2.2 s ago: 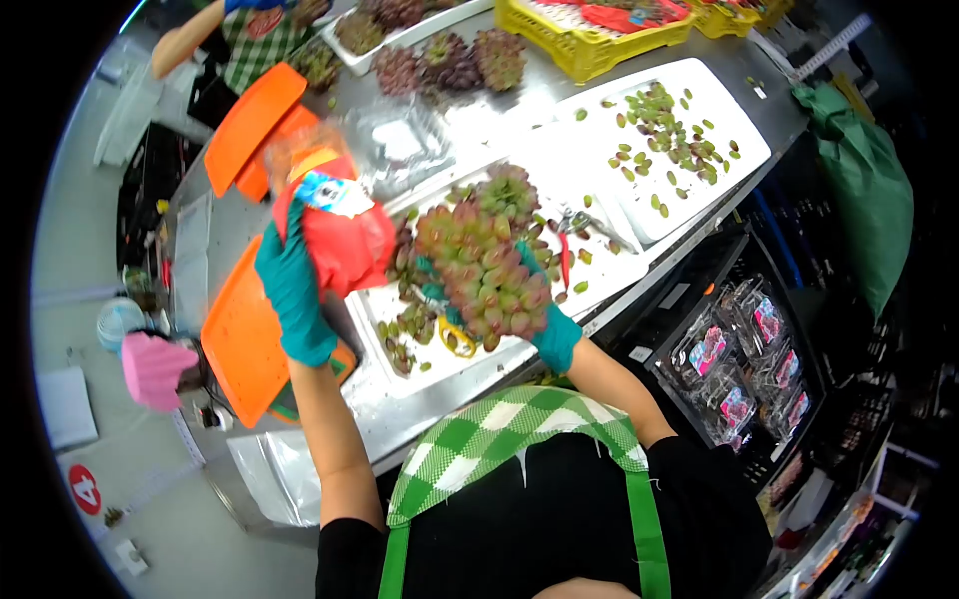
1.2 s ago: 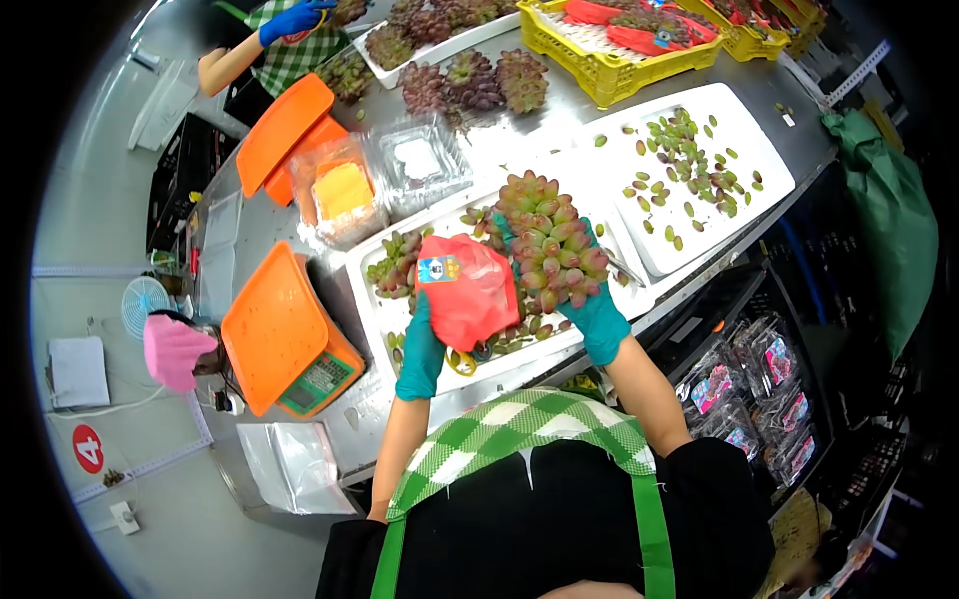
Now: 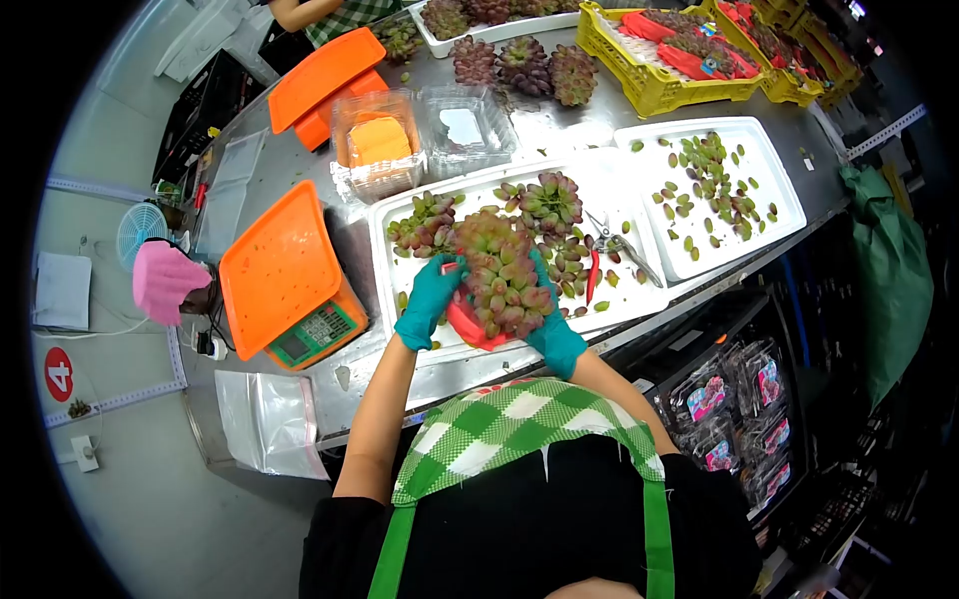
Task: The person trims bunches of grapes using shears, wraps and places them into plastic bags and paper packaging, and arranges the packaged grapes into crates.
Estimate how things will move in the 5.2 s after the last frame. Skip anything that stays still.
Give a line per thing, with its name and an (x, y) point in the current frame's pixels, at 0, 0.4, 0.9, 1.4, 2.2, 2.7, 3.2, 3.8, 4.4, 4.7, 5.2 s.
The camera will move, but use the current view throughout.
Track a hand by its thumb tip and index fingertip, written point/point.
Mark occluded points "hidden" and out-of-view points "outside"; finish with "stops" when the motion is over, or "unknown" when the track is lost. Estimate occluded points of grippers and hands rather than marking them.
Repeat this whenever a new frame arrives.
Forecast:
green-red grape bunch: (499, 273) (501, 280) (489, 284) (514, 265) (508, 206) (613, 151) (697, 122) (767, 109) (787, 117) (785, 102) (779, 101)
red paper wrapper with label: (470, 317) (468, 294) (493, 246) (480, 285) (461, 204) (562, 143) (671, 91) (742, 75) (772, 93) stops
left hand: (462, 273)/(460, 259) (460, 257)/(464, 254) (463, 303)/(463, 293) (451, 263)/(466, 277) (496, 219)/(510, 190) (567, 136)/(619, 121) (721, 143)/(737, 113) (768, 117)/(767, 115) (790, 97)/(778, 86) (750, 136)/(759, 117) (706, 152)/(713, 133)
right hand: (534, 257)/(492, 254) (535, 261)/(494, 258) (499, 268)/(507, 257) (537, 263)/(518, 260) (555, 192)/(546, 183) (641, 201)/(686, 159) (795, 154)/(812, 116) (783, 129)/(800, 111) (781, 114)/(788, 113) (778, 104)/(798, 109) (773, 105)/(798, 107)

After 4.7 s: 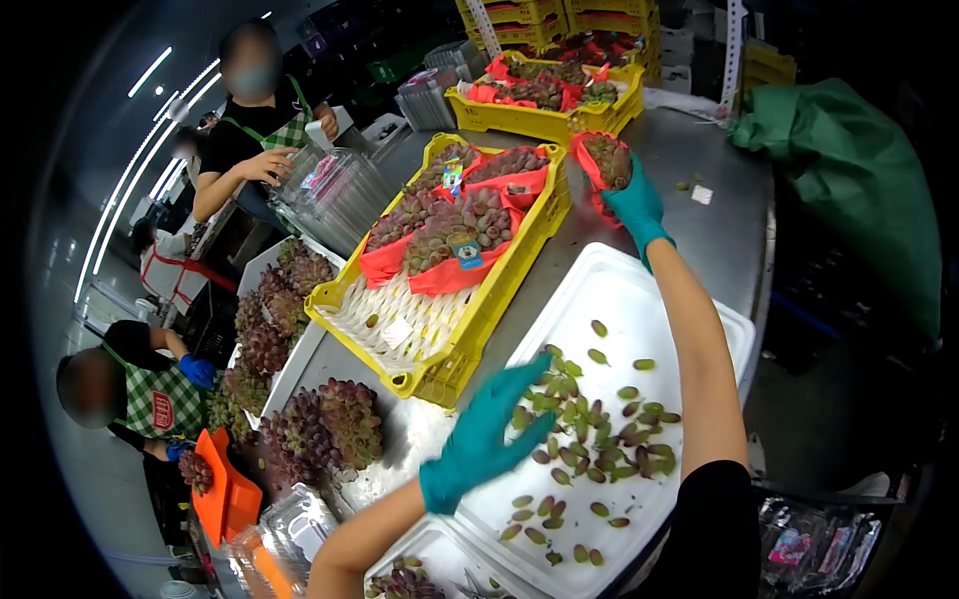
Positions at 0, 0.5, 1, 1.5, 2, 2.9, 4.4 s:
green-red grape bunch: (608, 162) (601, 166) (607, 182) stops
large reddish grape bunch: (457, 229) (457, 229) (457, 229) (438, 242) (423, 268) hidden hidden
red paper wrapper with label: (457, 271) (457, 271) (457, 271) (447, 278) (433, 300) (378, 296) (252, 538)
left hand: (548, 423)/(545, 364) (496, 503)/(494, 457) (406, 286)/(396, 275) (420, 274)/(421, 263) (391, 310)/(384, 290) (449, 353)/(473, 295) (220, 573)/(227, 551)
right hand: (598, 188)/(630, 157) (596, 189)/(627, 151) (443, 290)/(423, 222) (471, 250)/(440, 214) (454, 288)/(431, 230) (485, 269)/(442, 285) unknown

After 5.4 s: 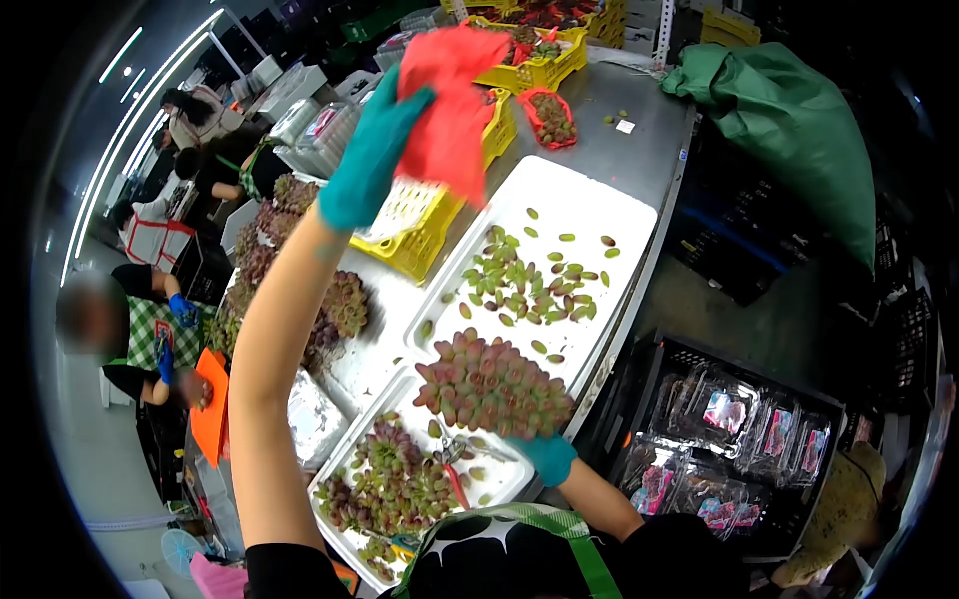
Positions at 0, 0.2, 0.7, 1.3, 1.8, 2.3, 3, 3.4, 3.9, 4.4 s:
large reddish grape bunch: (491, 386) (501, 382) (495, 357) (341, 499) (311, 536) (316, 541) (305, 551) (306, 555) (304, 545) (304, 545)
red paper wrapper with label: (447, 108) (541, 82) (567, 168) stops
left hand: (437, 93)/(438, 60) (523, 44)/(516, 30) (386, 354)/(423, 344) (299, 516)/(312, 474) (292, 558)/(303, 521) (296, 559)/(305, 525) (289, 570)/(299, 537) (286, 570)/(291, 537) (289, 563)/(293, 532) (292, 563)/(296, 534)
right hand: (483, 357)/(442, 354) (478, 379)/(462, 347) (504, 353)/(472, 343) (348, 480)/(332, 455) (338, 565)/(288, 527) (335, 546)/(293, 532) (344, 562)/(325, 558) (305, 562)/(298, 552) (328, 568)/(315, 560) (314, 572)/(295, 566)

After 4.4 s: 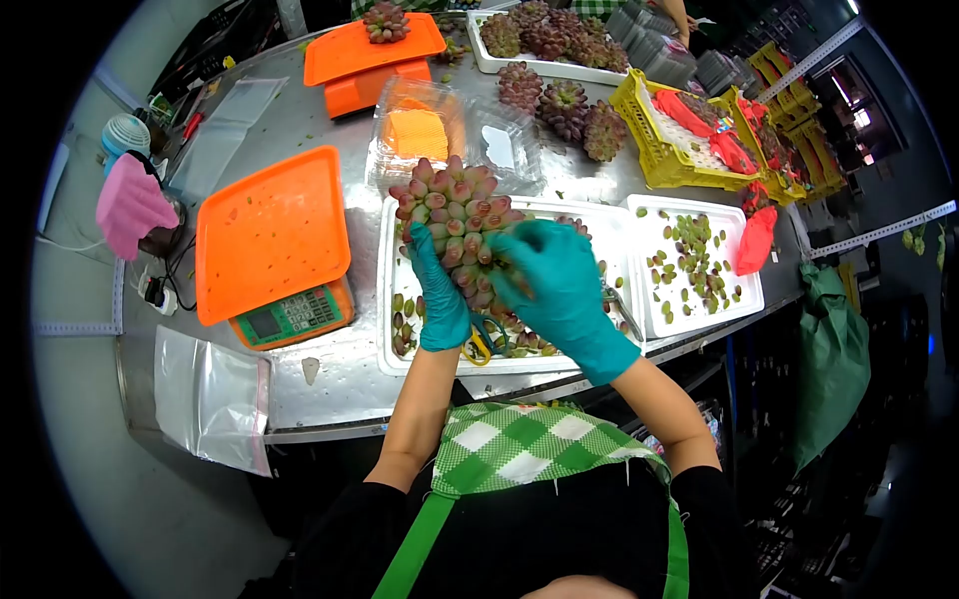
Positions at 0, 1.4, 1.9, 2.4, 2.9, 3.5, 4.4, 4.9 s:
large reddish grape bunch: (462, 231) (481, 241) (486, 250) (487, 254) hidden hidden (493, 250) (488, 242)
left hand: (419, 233)/(441, 213) (421, 235)/(458, 210) stops
right hand: (509, 267)/(507, 238) (560, 219)/(560, 191) (568, 190)/(569, 176) (550, 210)/(542, 205) (542, 238)/(547, 233) (554, 228)/(544, 229) (543, 293)/(539, 279) (484, 268)/(489, 244)

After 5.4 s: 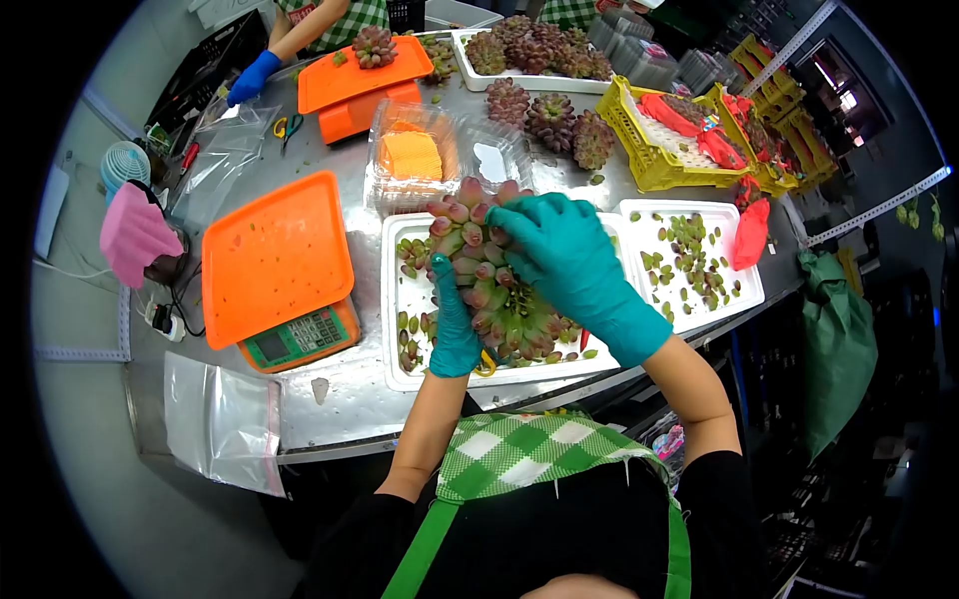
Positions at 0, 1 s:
large reddish grape bunch: (494, 273) (513, 268)
left hand: (435, 259)/(476, 237) (454, 242)/(459, 212)
right hand: (513, 252)/(502, 217) (567, 237)/(530, 224)

